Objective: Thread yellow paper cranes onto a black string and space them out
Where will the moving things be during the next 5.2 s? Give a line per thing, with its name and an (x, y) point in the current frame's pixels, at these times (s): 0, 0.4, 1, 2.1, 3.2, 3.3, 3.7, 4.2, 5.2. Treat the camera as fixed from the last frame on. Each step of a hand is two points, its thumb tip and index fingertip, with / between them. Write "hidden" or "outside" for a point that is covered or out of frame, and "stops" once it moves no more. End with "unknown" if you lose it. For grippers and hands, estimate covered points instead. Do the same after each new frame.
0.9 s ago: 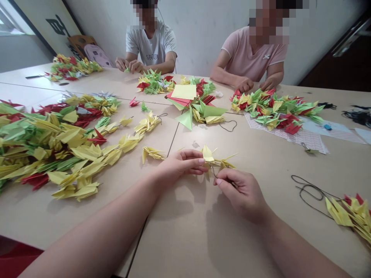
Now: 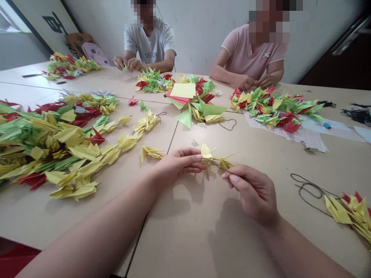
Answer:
left hand: (203, 158)/(203, 155) (203, 160)/(204, 157) (205, 162)/(206, 160) (206, 163)/(207, 161) (205, 162)/(205, 159) (205, 161)/(205, 158) (204, 161)/(204, 158) (205, 162)/(204, 159) (208, 165)/(206, 162)
right hand: (231, 176)/(223, 180) (223, 184)/(216, 190) (220, 187)/(211, 189) (221, 185)/(210, 183) (216, 174)/(210, 178) (216, 174)/(210, 177) (215, 176)/(209, 171) (214, 178)/(206, 174) (211, 178)/(206, 177)

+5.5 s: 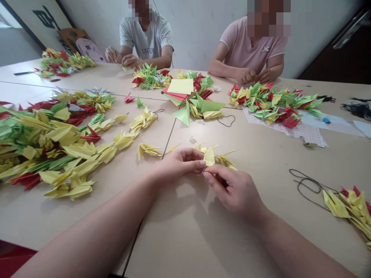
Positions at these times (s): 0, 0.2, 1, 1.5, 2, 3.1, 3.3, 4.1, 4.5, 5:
black string of yellow paper cranes: (209, 158) (209, 158) (209, 158) (208, 158) (207, 157) (204, 154) (203, 154) (203, 154) stops
left hand: (208, 163)/(206, 161) (207, 163)/(205, 160) (206, 163)/(205, 162) (207, 163)/(206, 161) (205, 159)/(203, 158) (203, 152)/(197, 154) (201, 152)/(196, 154) (202, 153)/(196, 155) (203, 154)/(198, 156) (204, 155)/(199, 157)
right hand: (208, 175)/(203, 174) (207, 175)/(202, 175) (208, 176)/(202, 176) (210, 174)/(205, 176) (216, 171)/(211, 172) (216, 171)/(209, 169) (214, 173)/(208, 171) (212, 180)/(205, 178) (211, 182)/(204, 179) (211, 175)/(204, 171)

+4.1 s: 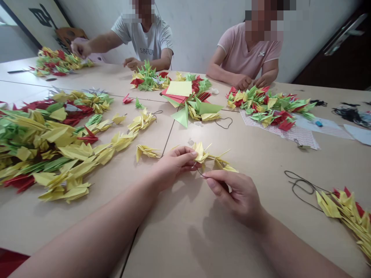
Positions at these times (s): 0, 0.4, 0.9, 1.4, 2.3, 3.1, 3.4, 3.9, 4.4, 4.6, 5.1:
black string of yellow paper cranes: (202, 156) (203, 158) (203, 158) (204, 158) (206, 160) stops
left hand: (200, 154)/(195, 156) (201, 156)/(197, 158) (202, 157)/(197, 159) (202, 158)/(196, 159) (206, 162)/(199, 164) (208, 164)/(202, 167) (208, 165)/(203, 168) (208, 166)/(204, 168) (208, 163)/(203, 167) stops
right hand: (210, 181)/(203, 180) (209, 183)/(203, 180) (209, 177)/(202, 173) (208, 178)/(200, 169) (206, 180)/(196, 172) (206, 182)/(194, 176) (205, 182)/(195, 177) (205, 181)/(195, 178) (205, 182)/(194, 178) (207, 181)/(194, 174) (206, 180)/(195, 174)

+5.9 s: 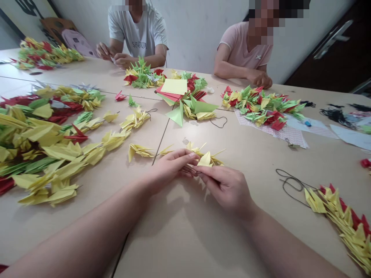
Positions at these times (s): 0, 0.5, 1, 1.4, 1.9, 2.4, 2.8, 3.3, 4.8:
black string of yellow paper cranes: (203, 159) (202, 160) (199, 160) (196, 160) (203, 163) (201, 163) (197, 160) (196, 156) (194, 156)
left hand: (196, 154)/(198, 159) (199, 162)/(193, 173) (184, 145)/(180, 159) (187, 162)/(175, 177) (189, 175)/(174, 187) (192, 196)/(175, 202) (198, 218)/(176, 220) (196, 203)/(180, 206) (192, 186)/(180, 188)
right hand: (203, 175)/(192, 169) (204, 175)/(193, 169) (201, 177)/(196, 176) (206, 175)/(197, 174) (228, 152)/(226, 153) (213, 175)/(209, 164) (210, 174)/(205, 172) (211, 171)/(208, 165) (204, 173)/(204, 175)

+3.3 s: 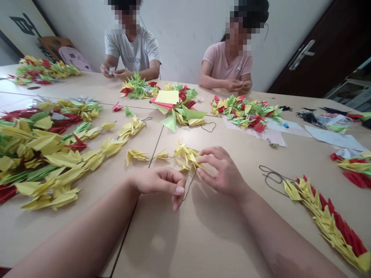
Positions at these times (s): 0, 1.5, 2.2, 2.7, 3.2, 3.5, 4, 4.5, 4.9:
left hand: (186, 193)/(174, 198) (183, 181)/(173, 185) (188, 199)/(175, 199) (188, 183)/(178, 186) (190, 179)/(180, 184) (191, 178)/(182, 185) (190, 176)/(187, 186) stops
right hand: (201, 169)/(198, 165) (195, 172)/(195, 174) (198, 167)/(199, 169) (197, 167)/(198, 169) (196, 170)/(197, 172) (196, 170)/(197, 173) (196, 171)/(195, 173) stops

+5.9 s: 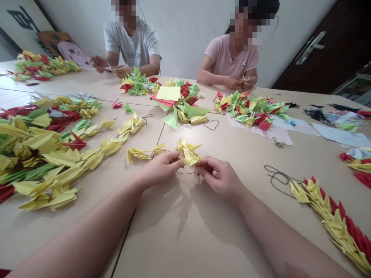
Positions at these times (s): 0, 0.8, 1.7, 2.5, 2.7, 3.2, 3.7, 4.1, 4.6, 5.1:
left hand: (186, 161)/(184, 166) (193, 165)/(188, 165) (182, 154)/(188, 162) (184, 158)/(185, 155) (174, 151)/(176, 146) (170, 148)/(172, 142) (203, 175)/(199, 179) (178, 146)/(175, 162) (172, 145)/(177, 149) (175, 147)/(178, 156)
right hand: (199, 169)/(194, 168) (197, 172)/(193, 174) (200, 163)/(201, 163) (207, 157)/(209, 158) (203, 159)/(206, 161) (201, 159)/(202, 162) (198, 161)/(197, 161) (201, 158)/(202, 161) (204, 155)/(206, 159) (200, 159)/(199, 160)

